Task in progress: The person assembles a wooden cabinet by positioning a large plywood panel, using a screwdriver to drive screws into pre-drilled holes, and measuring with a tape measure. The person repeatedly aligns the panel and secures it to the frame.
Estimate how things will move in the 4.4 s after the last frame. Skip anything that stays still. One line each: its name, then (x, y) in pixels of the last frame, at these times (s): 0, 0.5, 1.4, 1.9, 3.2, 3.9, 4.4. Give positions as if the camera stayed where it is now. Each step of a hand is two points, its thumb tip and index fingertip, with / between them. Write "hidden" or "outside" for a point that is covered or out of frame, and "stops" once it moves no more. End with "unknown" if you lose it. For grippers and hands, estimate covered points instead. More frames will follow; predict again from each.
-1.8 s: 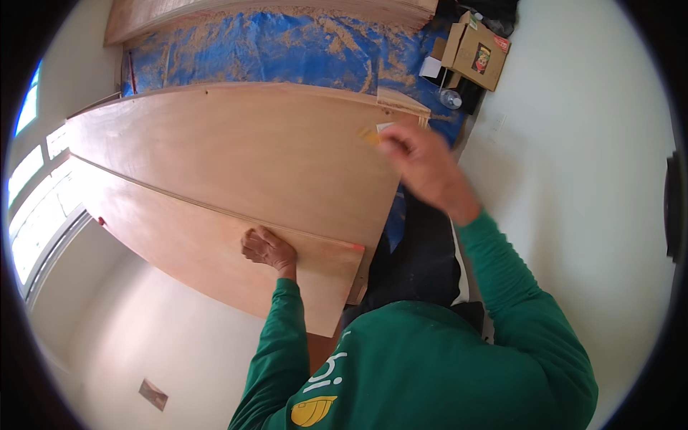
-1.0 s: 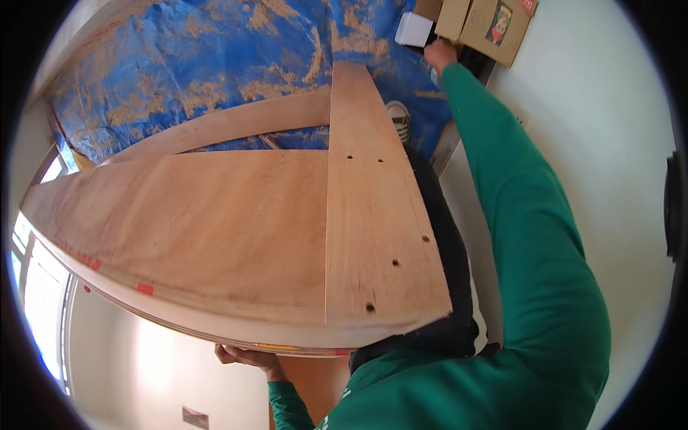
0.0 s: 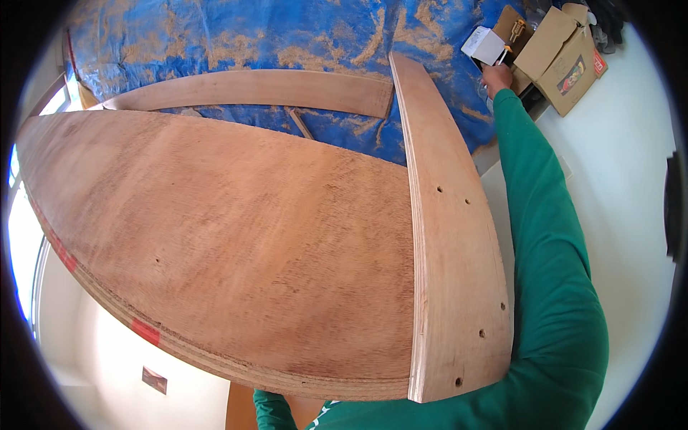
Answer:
black and yellow screwdriver: (511, 41) (507, 39) (626, 269) (255, 329) (337, 310) (419, 304) (426, 308)
small dark screw: hidden hidden (579, 261) (297, 331) (276, 323) hidden hidden
large plywood panel: (169, 308) (169, 308) (169, 308) (169, 308) (223, 306) (235, 298) (236, 296)
left hand: (223, 341)/(210, 331) (224, 339)/(206, 331) (228, 318)/(213, 314) (290, 340)/(282, 315) (279, 330)/(284, 317) (290, 323)/(292, 315) (287, 321)/(291, 312)
right hand: (480, 64)/(484, 66) (486, 66)/(488, 66) (585, 267)/(575, 279) (298, 338)/(308, 330) (324, 312)/(349, 302) (335, 291)/(366, 261) (334, 292)/(363, 263)

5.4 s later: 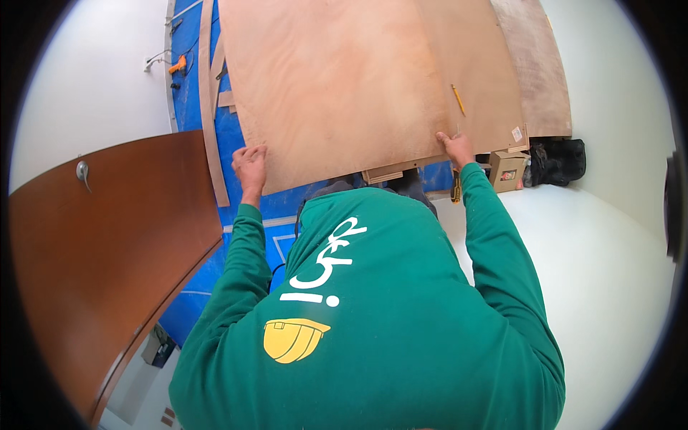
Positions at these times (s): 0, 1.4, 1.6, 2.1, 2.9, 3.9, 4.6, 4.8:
black and yellow screwdriver: (456, 180) (468, 163) (468, 158) (467, 166) (473, 155) (467, 164) (475, 160) (475, 159)
small dark screw: hidden (427, 126) (427, 125) (426, 123) hidden (435, 147) stops
large plywood panel: (331, 70) (341, 90) stops
left hand: (264, 146)/(264, 147) (428, 129)/(426, 136) (424, 126)/(426, 133) (429, 124)/(430, 127) (386, 161)/(393, 163) (428, 143)/(435, 145) stops
right hand: (436, 134)/(450, 140) (456, 169)/(462, 164) (467, 175)/(471, 166) (476, 178)/(473, 169) (482, 163)/(477, 157) (477, 173)/(471, 165) (487, 170)/(486, 165) (487, 168)/(486, 161)

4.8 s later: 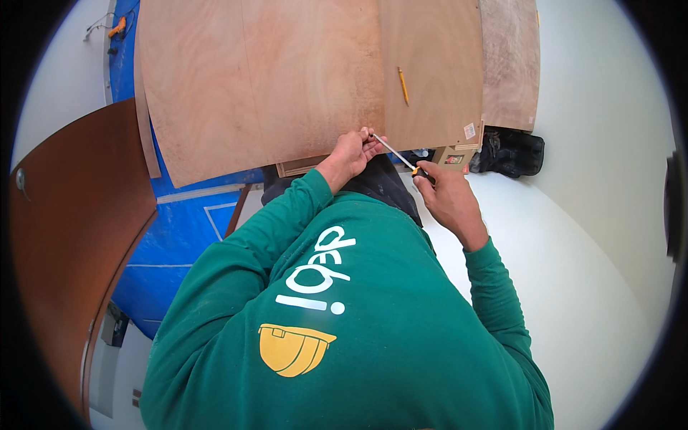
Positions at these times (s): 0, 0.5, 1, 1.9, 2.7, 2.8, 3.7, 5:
small dark screw: (371, 134) (373, 137) (375, 136) (393, 139) (394, 139) (392, 137) (386, 137) (382, 136)
left hand: (363, 128)/(371, 132) (366, 128)/(374, 132) (369, 128)/(376, 132) (383, 129)/(391, 132) (387, 129)/(391, 130) (388, 130)/(392, 130) (381, 126)/(387, 128) (378, 124)/(384, 126)

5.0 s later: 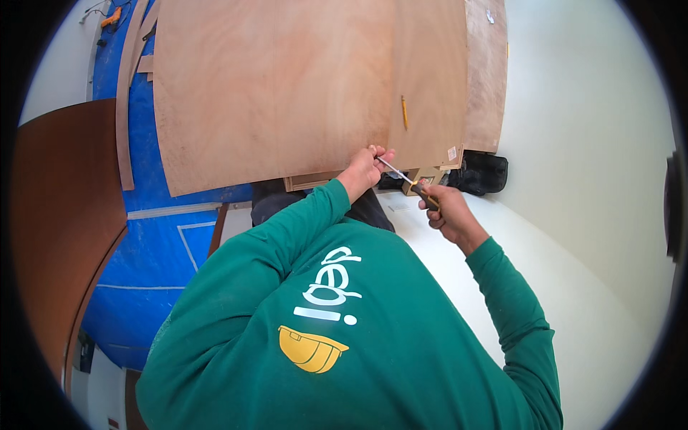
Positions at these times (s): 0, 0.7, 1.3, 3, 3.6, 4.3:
left hand: (372, 146)/(378, 148) (371, 147)/(375, 149) (373, 147)/(376, 150) (350, 161)/(360, 135) stops
right hand: (425, 185)/(421, 192) (407, 208)/(412, 192) (411, 196)/(416, 190) (411, 194)/(413, 199) (416, 187)/(417, 187) (409, 190)/(412, 183)

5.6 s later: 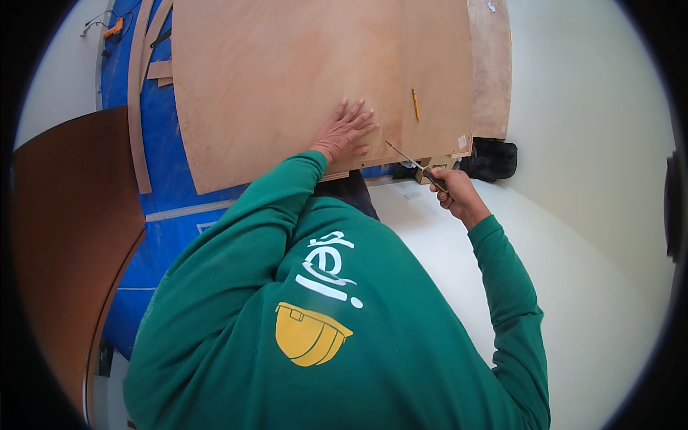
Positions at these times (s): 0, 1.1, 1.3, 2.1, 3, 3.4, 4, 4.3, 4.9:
right hand: (430, 173)/(431, 176) (427, 174)/(430, 173) (425, 172)/(427, 178) (426, 170)/(431, 171) (417, 177)/(422, 175) (425, 170)/(423, 178) (427, 170)/(427, 174) (424, 171)/(429, 167) (433, 161)/(428, 170)

